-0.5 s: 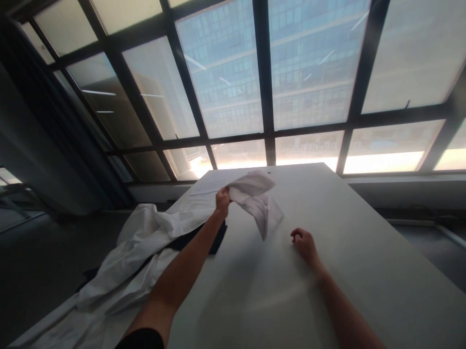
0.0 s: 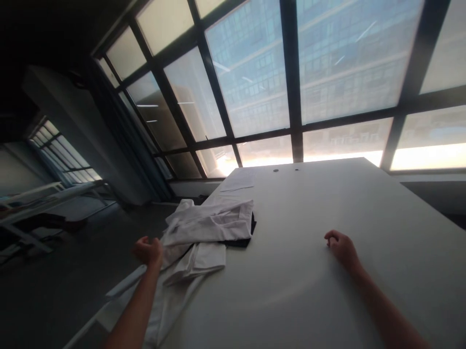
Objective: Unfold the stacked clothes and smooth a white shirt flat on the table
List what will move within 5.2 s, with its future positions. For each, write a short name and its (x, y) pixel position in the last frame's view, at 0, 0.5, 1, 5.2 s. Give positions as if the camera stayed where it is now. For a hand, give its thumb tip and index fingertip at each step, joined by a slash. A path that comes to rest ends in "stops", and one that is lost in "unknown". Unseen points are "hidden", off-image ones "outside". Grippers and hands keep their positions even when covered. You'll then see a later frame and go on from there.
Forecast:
white long-sleeved shirt: (245, 212) (209, 228) (224, 208) (313, 215)
right hand: (332, 240)/(325, 239) (332, 241)/(327, 240) (330, 239)/(324, 238) (347, 209)/(345, 217)

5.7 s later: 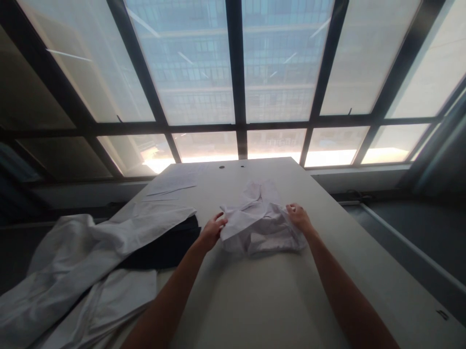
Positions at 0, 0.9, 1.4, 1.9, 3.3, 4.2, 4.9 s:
white long-sleeved shirt: (260, 225) (266, 237) (264, 237) (271, 235) (272, 239) (265, 239) (269, 232)
left hand: (229, 219)/(226, 212) (260, 255)/(266, 241) (251, 237)/(256, 230) (249, 240)/(252, 231) (250, 238)/(247, 226) (237, 206)/(236, 198) (262, 262)/(262, 251)
right hand: (287, 206)/(287, 207) (282, 243)/(278, 229) (273, 242)/(272, 233) (298, 218)/(299, 215) (300, 229)/(306, 220) (300, 230)/(305, 220) (292, 237)/(289, 239)

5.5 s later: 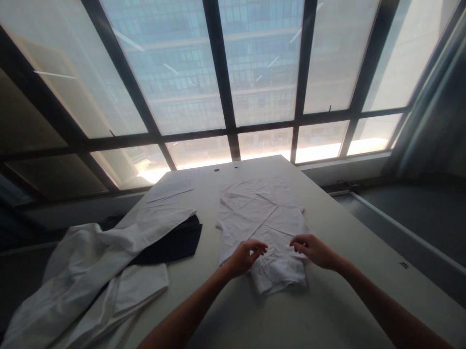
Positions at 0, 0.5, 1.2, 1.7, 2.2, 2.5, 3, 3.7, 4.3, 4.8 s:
left hand: (266, 250)/(269, 250) (276, 273)/(276, 250) (258, 225)/(255, 215) (260, 219)/(258, 211) (264, 196)/(263, 192) (153, 206)/(146, 199) unknown
right hand: (294, 246)/(289, 249) (278, 257)/(275, 241) (283, 227)/(282, 217) (286, 220)/(288, 210) (286, 220)/(287, 211) (287, 220)/(288, 212) (287, 220)/(287, 212) (241, 216)/(239, 217) (355, 193)/(353, 190) (312, 214)/(312, 207)

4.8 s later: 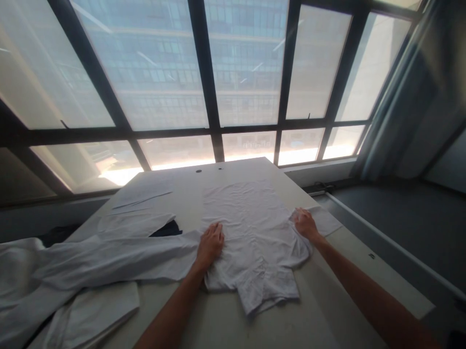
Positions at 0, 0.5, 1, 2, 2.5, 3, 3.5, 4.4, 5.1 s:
left hand: (222, 233)/(223, 225) (225, 238)/(222, 227) (225, 238)/(222, 228) (242, 243)/(240, 230) (243, 244)/(240, 231) (253, 234)/(253, 223) (252, 234)/(253, 224) (249, 244)/(252, 232) (249, 244)/(252, 232)
right hand: (296, 215)/(296, 208) (312, 225)/(317, 218) (298, 211)/(302, 215) (259, 223)/(261, 213) (272, 216)/(275, 208) (255, 229)/(252, 220) (257, 232)/(255, 222) (260, 239)/(256, 228) (259, 235)/(256, 225)

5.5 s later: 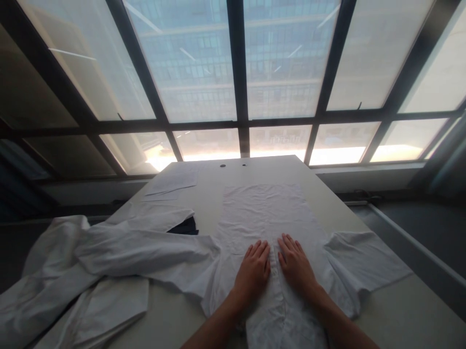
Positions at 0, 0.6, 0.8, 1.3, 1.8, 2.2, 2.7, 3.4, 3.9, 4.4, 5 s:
left hand: (268, 261)/(272, 246) (269, 259)/(272, 244) (270, 258)/(272, 242) (268, 258)/(272, 241) (269, 258)/(273, 241) (276, 256)/(276, 240) (277, 257)/(277, 242) (272, 256)/(276, 240) (269, 259)/(266, 241) (252, 264)/(253, 247) outside/(307, 338)
right hand: (281, 253)/(277, 239) (281, 252)/(278, 238) (281, 251)/(278, 238) (280, 250)/(278, 237) (280, 248)/(278, 236) (278, 249)/(274, 236) (282, 244)/(281, 230) (278, 250)/(271, 235) (281, 246)/(278, 232) stops

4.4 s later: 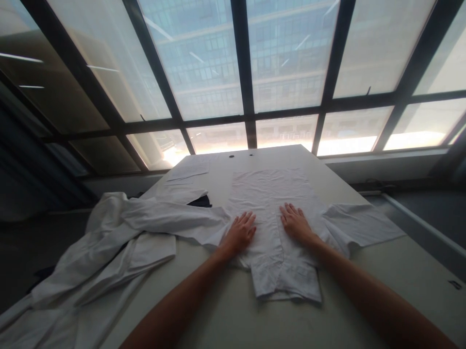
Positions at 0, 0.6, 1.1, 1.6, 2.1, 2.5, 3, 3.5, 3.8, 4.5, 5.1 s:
left hand: (256, 228)/(257, 217) (282, 283)/(299, 275) (267, 236)/(271, 223) (267, 238)/(270, 223) unknown
right hand: (283, 217)/(281, 207) (283, 217)/(281, 207) (282, 217)/(280, 207) (284, 209)/(285, 199) (297, 195)/(301, 189) (280, 194)/(285, 188) (295, 193)/(298, 187) (276, 201)/(276, 193) (276, 204)/(277, 196) stops

